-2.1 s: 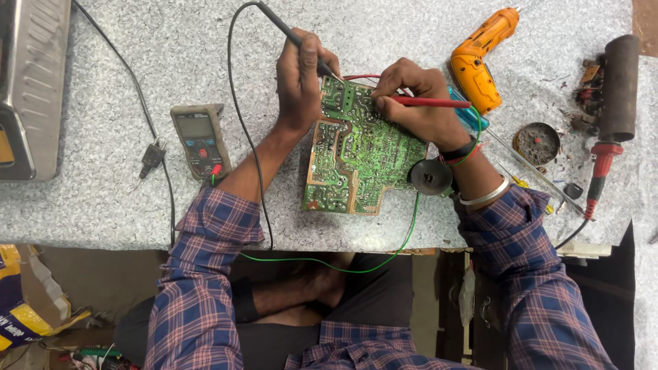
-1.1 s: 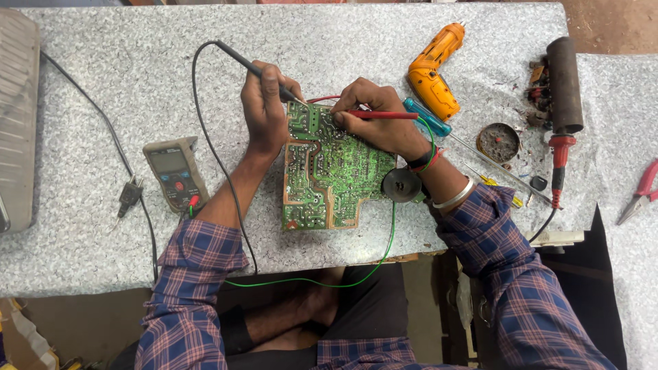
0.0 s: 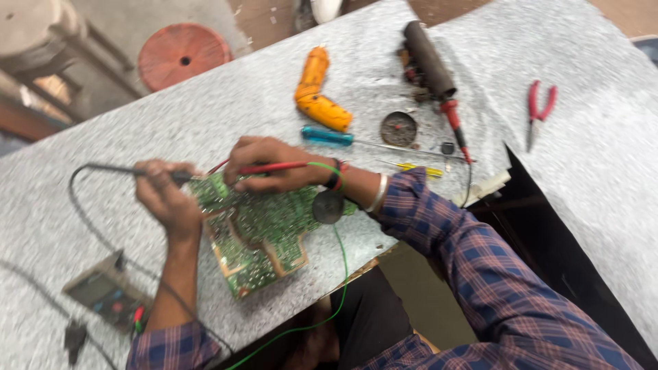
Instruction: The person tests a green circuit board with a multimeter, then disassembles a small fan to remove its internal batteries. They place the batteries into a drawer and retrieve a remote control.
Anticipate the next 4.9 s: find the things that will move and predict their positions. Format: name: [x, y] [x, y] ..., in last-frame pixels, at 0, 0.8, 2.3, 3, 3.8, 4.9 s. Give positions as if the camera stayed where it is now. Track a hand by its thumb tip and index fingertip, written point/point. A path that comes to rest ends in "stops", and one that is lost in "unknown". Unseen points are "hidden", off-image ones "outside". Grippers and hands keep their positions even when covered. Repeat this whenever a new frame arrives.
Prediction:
black multimeter probe: [144, 172] [156, 162] [159, 158] [157, 159] [155, 159] [152, 161]
red multimeter probe: [269, 168] [272, 159] stops
left hand: [149, 165]/[166, 170] [167, 158]/[180, 163] stops

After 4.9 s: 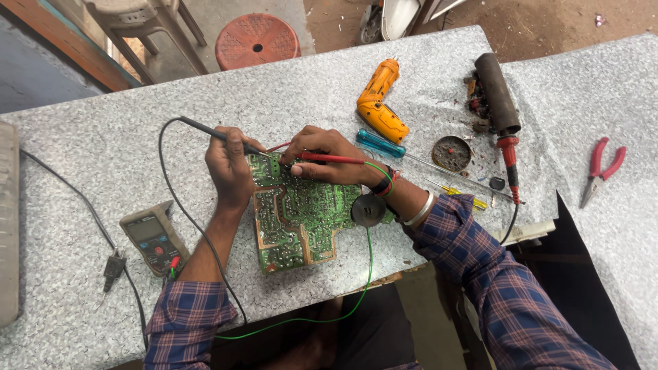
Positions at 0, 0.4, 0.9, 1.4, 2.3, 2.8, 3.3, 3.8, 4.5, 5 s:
black multimeter probe: [221, 136] [221, 136] [223, 137] [240, 141] [259, 153] [256, 161] [259, 160] [257, 158] [252, 162] [258, 159]
red multimeter probe: [328, 157] [328, 158] [330, 157] [329, 159] [337, 155] [342, 157] [343, 153] [340, 154] [342, 165] [340, 158]
left hand: [234, 133]/[245, 140] [234, 133]/[245, 140] [234, 134]/[245, 140] [259, 140]/[264, 144] [284, 154]/[281, 144] [275, 154]/[272, 156] [285, 158]/[279, 153] [277, 151]/[275, 150] [271, 147]/[269, 168] [278, 154]/[273, 158]
right hand: [293, 174]/[286, 165] [293, 173]/[287, 165] [296, 171]/[288, 164] [293, 174]/[288, 163] [296, 158]/[295, 142] [297, 156]/[300, 147] [299, 151]/[303, 150] [298, 155]/[299, 145] [297, 166]/[301, 156] [302, 155]/[301, 146]

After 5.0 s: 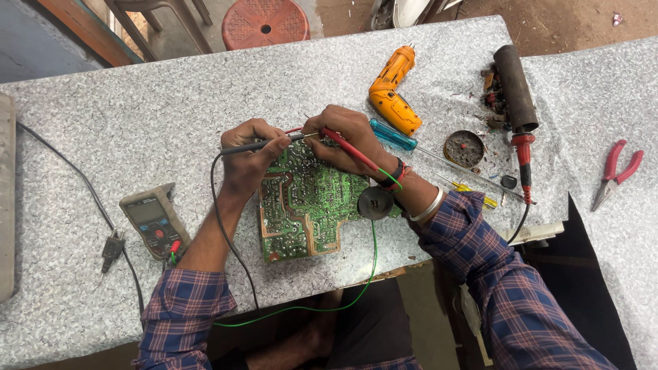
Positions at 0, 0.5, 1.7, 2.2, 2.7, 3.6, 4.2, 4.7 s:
black multimeter probe: [264, 144] [268, 139] [260, 157] [255, 158] [256, 157] [258, 155] [257, 157] [254, 151]
red multimeter probe: [350, 148] [354, 144] [335, 153] [335, 155] [340, 153] [343, 151] [342, 150] [349, 136]
left hand: [286, 140]/[280, 144] [293, 144]/[284, 133] [284, 152]/[273, 146] [280, 150]/[266, 145] [281, 150]/[269, 145] [284, 150]/[272, 143] [284, 150]/[272, 144] [277, 143]/[265, 136]

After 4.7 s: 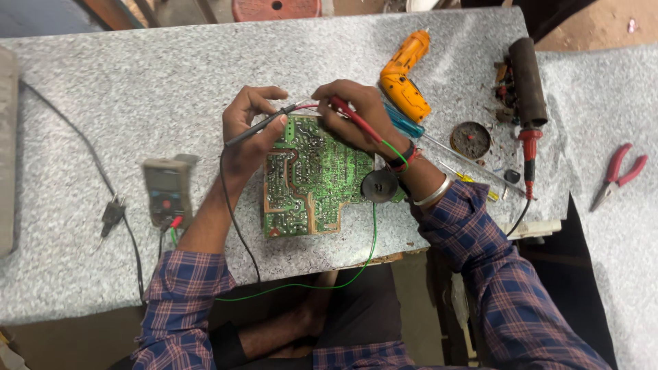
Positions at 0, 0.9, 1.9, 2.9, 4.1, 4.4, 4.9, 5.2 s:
green circuit board: [314, 177] [313, 171] [223, 144] [148, 130] [152, 179] stops
black multimeter probe: [259, 126] [258, 145] [147, 131] [107, 151] [127, 223] stops
red multimeter probe: [356, 118] [360, 95] [308, 55] [308, 55] hidden hidden hidden hidden
small grey fan: hidden hidden hidden hidden [333, 106] [333, 123] [340, 134] [339, 132]
left hand: [283, 119]/[272, 112] [279, 136]/[271, 108] [164, 112]/[163, 96] [123, 138]/[47, 105] [233, 139]/[236, 107] [232, 163]/[230, 125] [243, 178]/[237, 135] [245, 185]/[233, 138]
right hand: [322, 110]/[318, 99] [342, 88]/[330, 72] [366, 71]/[357, 49] [406, 73]/[404, 52] [388, 117]/[384, 87] [340, 171]/[394, 122] [340, 179]/[395, 128] [332, 182]/[407, 132]

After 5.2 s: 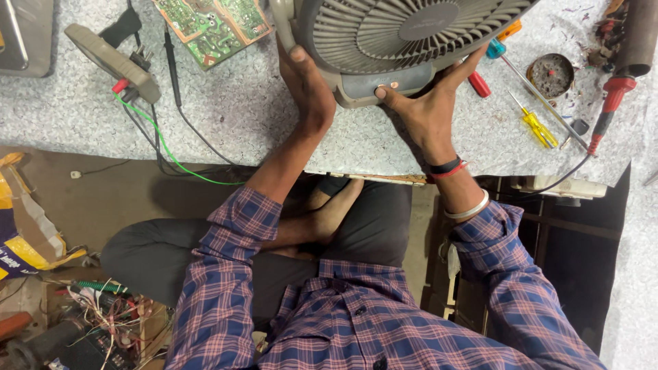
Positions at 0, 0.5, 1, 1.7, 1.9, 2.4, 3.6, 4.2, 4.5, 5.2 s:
small grey fan: [411, 29] [412, 19] [479, 56] [488, 82] [485, 77] [490, 81] [476, 69] [486, 68] [485, 76] [442, 48]
left hand: [298, 62]/[291, 11] [326, 79]/[313, 41] [402, 144]/[398, 136] [411, 183]/[400, 152] [351, 87]/[324, 38] [347, 66]/[342, 36] [353, 139]/[322, 92] [407, 186]/[417, 140] [403, 189]/[403, 142] [440, 165]/[406, 120]
right hand: [382, 93]/[484, 49] [398, 86]/[473, 31] [474, 95]/[459, 85] [478, 118]/[462, 110] [480, 114]/[464, 105] [485, 117]/[467, 107] unknown

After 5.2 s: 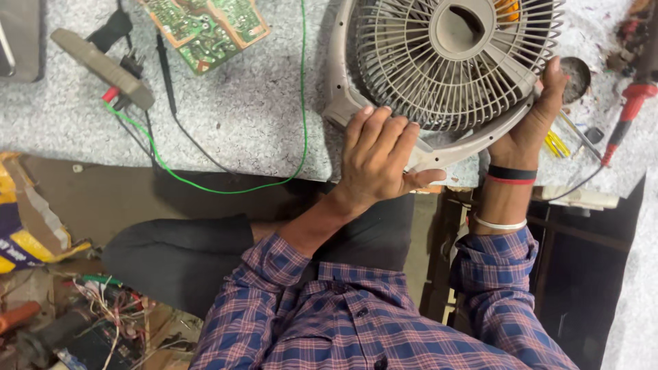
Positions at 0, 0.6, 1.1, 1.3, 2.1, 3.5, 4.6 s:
small grey fan: [452, 51] [448, 44] [446, 44] [414, 67] [415, 92] hidden hidden
left hand: [446, 175]/[411, 125] [416, 148]/[406, 114] [422, 128]/[409, 102] [436, 118]/[420, 84] [193, 250]/[209, 206] [151, 334]/[154, 313] [97, 352]/[97, 344]
right hand: [573, 59]/[515, 37] [547, 58]/[527, 20] [538, 58]/[519, 23] unknown

